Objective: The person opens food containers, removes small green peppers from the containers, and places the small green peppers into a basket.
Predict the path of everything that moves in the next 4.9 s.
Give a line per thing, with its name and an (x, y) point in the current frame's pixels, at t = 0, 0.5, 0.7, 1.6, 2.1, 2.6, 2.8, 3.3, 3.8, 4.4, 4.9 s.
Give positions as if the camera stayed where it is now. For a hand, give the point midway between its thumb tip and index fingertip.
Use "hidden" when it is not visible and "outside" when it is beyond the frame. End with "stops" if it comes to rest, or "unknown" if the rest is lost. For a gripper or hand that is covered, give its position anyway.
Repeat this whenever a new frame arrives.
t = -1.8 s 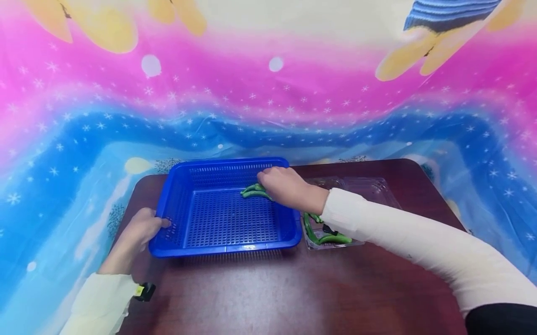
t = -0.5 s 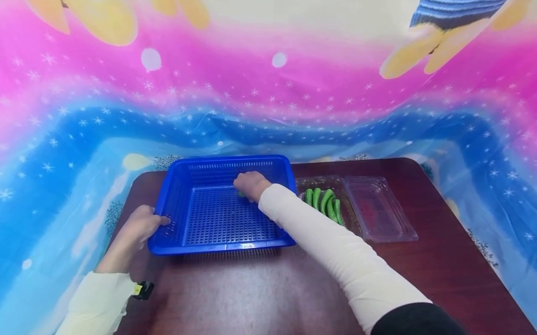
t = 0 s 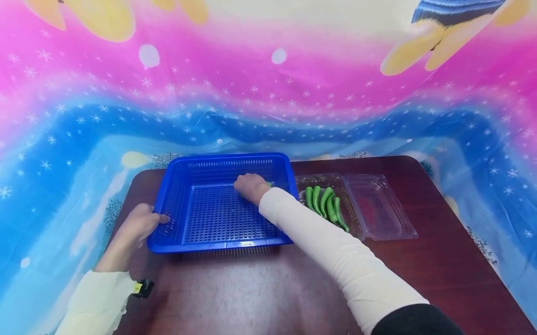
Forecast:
small green pepper: (241, 194) (243, 196) (244, 197) (260, 196) stops
small green pepper: (311, 229) (311, 229) (311, 229) (311, 229) (311, 229) (316, 236) (318, 235) (314, 227) (313, 214) (315, 196) (305, 193)
right hand: (246, 192) (247, 195) (247, 196) (303, 204) (312, 232) (305, 233) (306, 227) (311, 216) (316, 210) (318, 196) (309, 195)

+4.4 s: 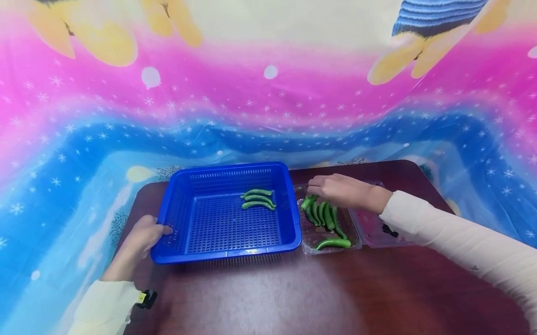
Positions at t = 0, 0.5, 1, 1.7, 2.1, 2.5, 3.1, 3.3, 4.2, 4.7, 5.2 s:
small green pepper: (309, 201) (298, 199) (288, 198) (268, 197) (256, 199) (250, 201) (240, 205) (239, 207) (247, 209) (257, 207) (257, 207)
right hand: (316, 202) (306, 201) (297, 199) (279, 198) (270, 199) (257, 196) (240, 205) (238, 209) (248, 206) (254, 188) (296, 184)

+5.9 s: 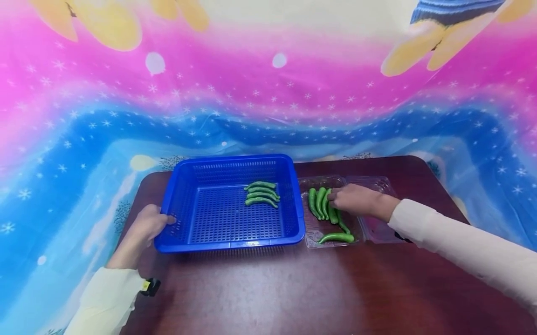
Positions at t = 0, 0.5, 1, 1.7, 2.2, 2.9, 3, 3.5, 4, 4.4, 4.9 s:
small green pepper: (341, 220) (340, 219) (337, 217) (313, 186) (290, 180) (258, 183) (255, 183) (245, 189) (243, 194) (245, 204) (249, 208)
right hand: (341, 206) (340, 210) (339, 208) (321, 185) (301, 178) (273, 185) (269, 185) (259, 191) (257, 195) (257, 204) (256, 206)

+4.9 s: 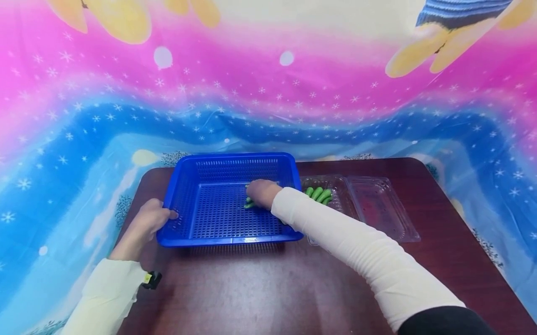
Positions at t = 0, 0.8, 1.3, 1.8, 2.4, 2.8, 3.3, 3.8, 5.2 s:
small green pepper: (252, 205) (264, 204) stops
small green pepper: (327, 211) (327, 211) (327, 211) (327, 211) (326, 213) (323, 211) (321, 194) (310, 164) (228, 174)
right hand: (258, 203) (271, 179) (316, 169) (326, 189) (326, 211) (329, 210) (327, 195) (313, 168) (232, 171)

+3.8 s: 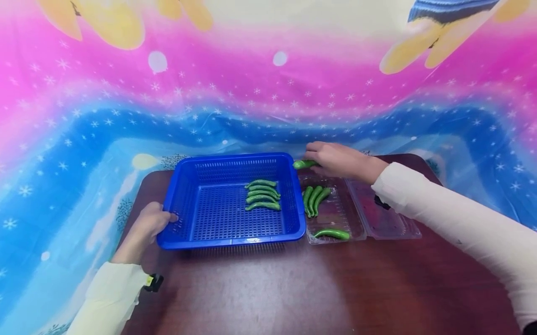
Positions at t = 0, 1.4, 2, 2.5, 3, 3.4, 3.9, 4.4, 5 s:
small green pepper: (306, 164) (226, 175) (214, 183) (216, 187) (225, 187) stops
right hand: (311, 167) (230, 172) (218, 180) (221, 184) (234, 163) (295, 167) (324, 189) (326, 196) (326, 189)

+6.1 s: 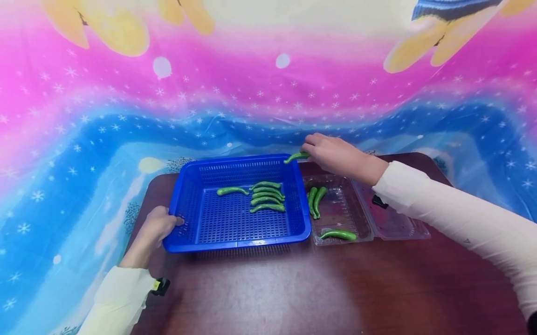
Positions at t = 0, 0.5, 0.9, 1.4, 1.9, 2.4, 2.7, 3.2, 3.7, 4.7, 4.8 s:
small green pepper: (297, 155) (260, 158) (234, 173) (215, 188) (220, 198) (221, 198) (230, 197) stops
right hand: (310, 158) (270, 156) (244, 168) (225, 186) (228, 196) (228, 196) (232, 193) (278, 170) (326, 190) (327, 196) (328, 195)

